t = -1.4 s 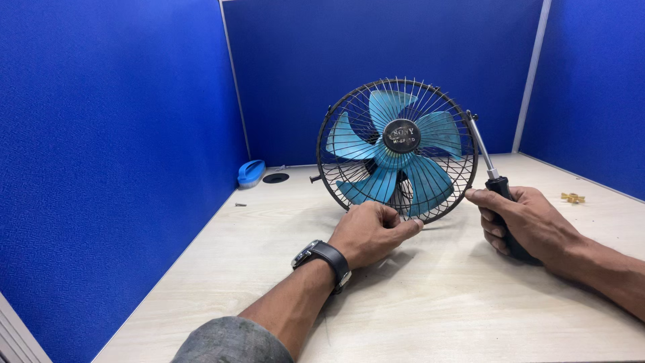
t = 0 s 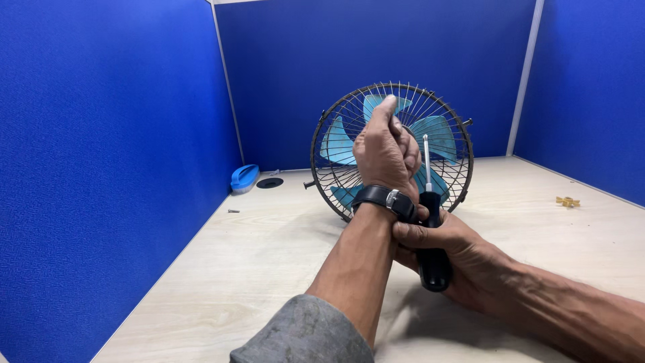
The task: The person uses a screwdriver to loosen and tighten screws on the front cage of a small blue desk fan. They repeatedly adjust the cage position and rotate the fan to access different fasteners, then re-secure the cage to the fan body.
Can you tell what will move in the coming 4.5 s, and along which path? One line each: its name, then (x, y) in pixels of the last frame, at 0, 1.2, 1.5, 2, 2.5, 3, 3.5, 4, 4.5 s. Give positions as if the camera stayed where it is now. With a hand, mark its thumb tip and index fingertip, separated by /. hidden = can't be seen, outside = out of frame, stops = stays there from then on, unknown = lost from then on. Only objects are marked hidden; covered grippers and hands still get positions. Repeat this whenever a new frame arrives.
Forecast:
small desk fan with blue blades and wire cage: (393, 153) (393, 156) (392, 155) (394, 151) (393, 152) (406, 160) (398, 152) (385, 163) (389, 161)
black-handled screwdriver: (430, 205) (503, 180) (504, 178) (499, 174) (498, 178) (514, 206) (512, 183) (496, 199) (500, 195)
left hand: (390, 99)/(393, 129) (358, 180)/(335, 222) (359, 179)/(338, 222) (361, 169)/(352, 214) (362, 174)/(352, 220) (356, 183)/(344, 232) (370, 186)/(357, 232) (358, 194)/(345, 236) (359, 192)/(340, 231)
right hand: (394, 226)/(387, 217) (473, 182)/(479, 196) (468, 182)/(475, 195) (465, 181)/(471, 195) (464, 188)/(468, 202) (473, 212)/(486, 228) (472, 189)/(483, 204) (463, 209)/(475, 224) (463, 207)/(472, 222)

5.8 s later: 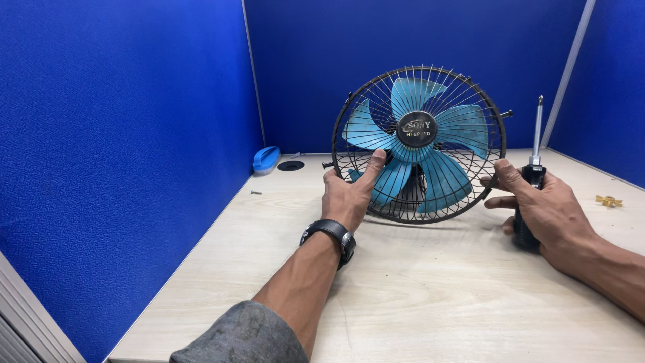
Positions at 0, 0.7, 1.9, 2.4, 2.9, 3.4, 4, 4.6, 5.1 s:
small desk fan with blue blades and wire cage: (417, 145) (424, 145) (428, 146) (428, 144) (426, 143) (425, 146) (433, 147) (430, 147) (428, 145)
black-handled screwdriver: (533, 173) (537, 173) (542, 174) (543, 173) (538, 170) (535, 175) (545, 175) (555, 174) (529, 182)
left hand: (383, 155)/(332, 174) (387, 169)/(344, 173) (394, 179)/(348, 174) (395, 183)/(350, 173) (396, 185)/(346, 174) (384, 184)/(338, 169) (386, 179)/(362, 185) (317, 154)/(328, 169) (344, 142)/(378, 160)
right hand: (506, 166)/(506, 190) (507, 165)/(501, 187) (513, 168)/(507, 183) (510, 167)/(503, 181) (503, 167)/(503, 183) (498, 177)/(501, 186) (520, 169)/(511, 183) (522, 173)/(531, 186) (501, 183)/(502, 195)

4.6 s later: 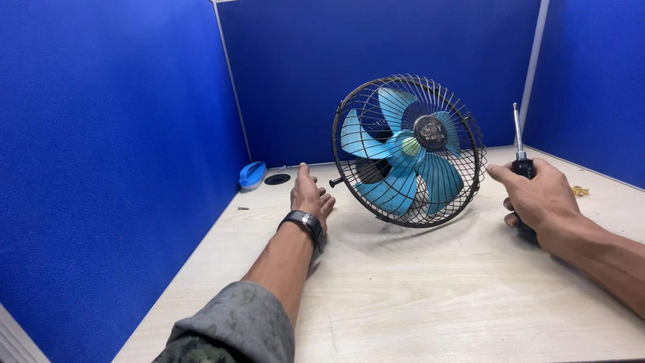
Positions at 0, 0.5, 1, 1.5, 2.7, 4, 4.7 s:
small desk fan with blue blades and wire cage: (407, 151) (404, 150) (392, 151) (398, 150) (399, 147) (417, 141) (415, 141)
black-handled screwdriver: (523, 169) (500, 179) (483, 176) (477, 182) (475, 182) (500, 184) (496, 188)
left hand: (300, 165)/(313, 178) (324, 152)/(359, 167) (332, 165)/(363, 174) (316, 141)/(329, 156) (340, 151)/(346, 158) (362, 203)/(361, 192) (343, 193)/(344, 177)
right hand: (493, 170)/(503, 182) (474, 181)/(478, 193) (463, 175)/(464, 182) (454, 177)/(463, 180) (442, 186)/(461, 177) (497, 169)/(482, 171) (481, 171)/(473, 168)

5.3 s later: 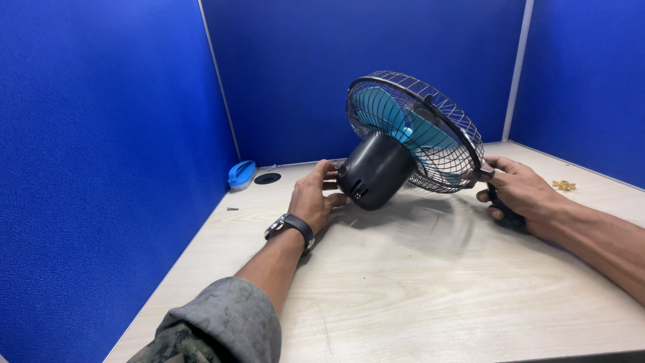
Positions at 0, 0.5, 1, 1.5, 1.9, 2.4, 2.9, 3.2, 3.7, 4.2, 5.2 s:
small desk fan with blue blades and wire cage: (406, 139) (411, 137) (416, 128) (405, 129) (402, 132) (401, 138) (398, 140) (396, 141) (396, 139) (401, 126) (407, 134)
black-handled screwdriver: (492, 186) (498, 171) (496, 163) (480, 173) (475, 177) (474, 181) (473, 178) (478, 177) (484, 164) (487, 156) (484, 164)
left hand: (347, 202)/(345, 171) (368, 208)/(354, 173) (389, 184)/(366, 144) (392, 147)/(364, 109) (398, 131)/(370, 98) (414, 116)/(376, 95) (395, 114)/(364, 94) (362, 103)/(340, 96) (346, 110)/(331, 106) (326, 130)/(326, 114) (333, 174)/(329, 171)
right hand: (479, 164)/(470, 170) (500, 149)/(478, 162) (518, 124)/(484, 169) (497, 133)/(457, 183) (492, 140)/(465, 185) (485, 141)/(463, 185) (463, 149)/(463, 183) (468, 160)/(462, 180) (464, 167)/(458, 164) (460, 166)/(457, 153) (461, 182)/(464, 164)

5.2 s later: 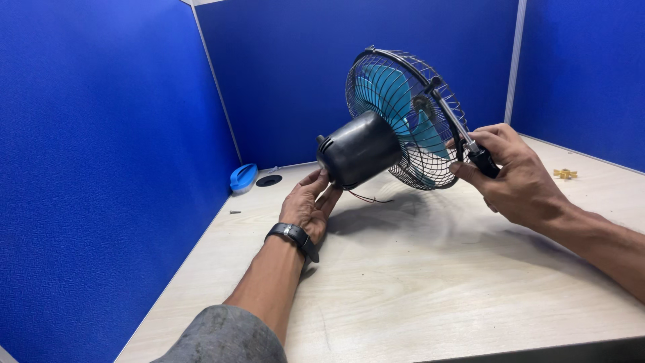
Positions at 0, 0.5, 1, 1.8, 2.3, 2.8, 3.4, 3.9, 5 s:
small desk fan with blue blades and wire cage: (398, 127) (394, 129) (387, 142) (384, 147) (380, 151) (371, 158) (372, 155) (369, 154) (376, 148)
black-handled screwdriver: (477, 153) (467, 158) (441, 184) (422, 204) (417, 235) (428, 195) (443, 186) (455, 180) (438, 191)
left hand: (327, 171)/(323, 169) (312, 171)/(323, 174) (300, 158)/(324, 180) (303, 155)/(321, 175) (307, 145)/(326, 159) (318, 185)/(318, 179) (319, 178)/(324, 178) (329, 163)/(330, 168) (329, 160)/(338, 173)
right hand: (454, 173)/(457, 154) (445, 173)/(448, 151) (428, 202)/(422, 172) (413, 223)/(400, 187) (408, 247)/(386, 216) (405, 214)/(393, 201) (405, 212)/(452, 154) (435, 191)/(443, 159) (414, 203)/(433, 181)

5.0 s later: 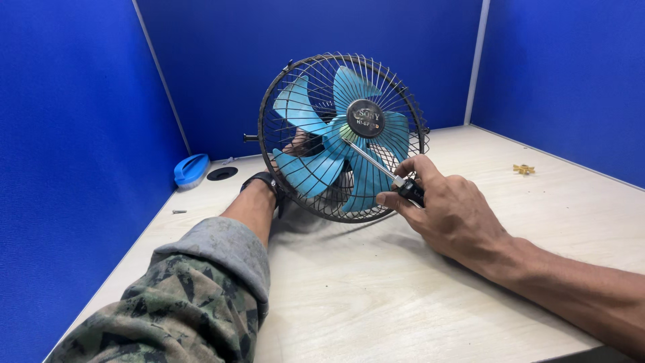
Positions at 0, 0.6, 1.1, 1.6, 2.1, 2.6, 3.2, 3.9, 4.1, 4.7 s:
small desk fan with blue blades and wire cage: (343, 138) (339, 143) (335, 144) (331, 141) (332, 138) stops
black-handled screwdriver: (406, 188) (399, 198) (402, 197) (432, 167) (428, 165) (463, 173) (446, 185) (448, 187) stops
left hand: (294, 150)/(303, 164) (225, 141)/(276, 152) (317, 168)/(260, 156) (313, 166)/(255, 154) (313, 163)/(261, 155) (310, 168)/(263, 158) (308, 168)/(265, 163) (298, 167)/(265, 167) (288, 162)/(249, 161) (294, 160)/(246, 164)
right hand: (381, 202)/(401, 177) (380, 211)/(383, 185) (382, 216)/(381, 183) (405, 169)/(431, 159) (397, 172)/(418, 163) (459, 166)/(456, 180) (434, 192)/(439, 184) (412, 158)/(402, 156) (406, 171)/(395, 174) (434, 145)/(430, 148)

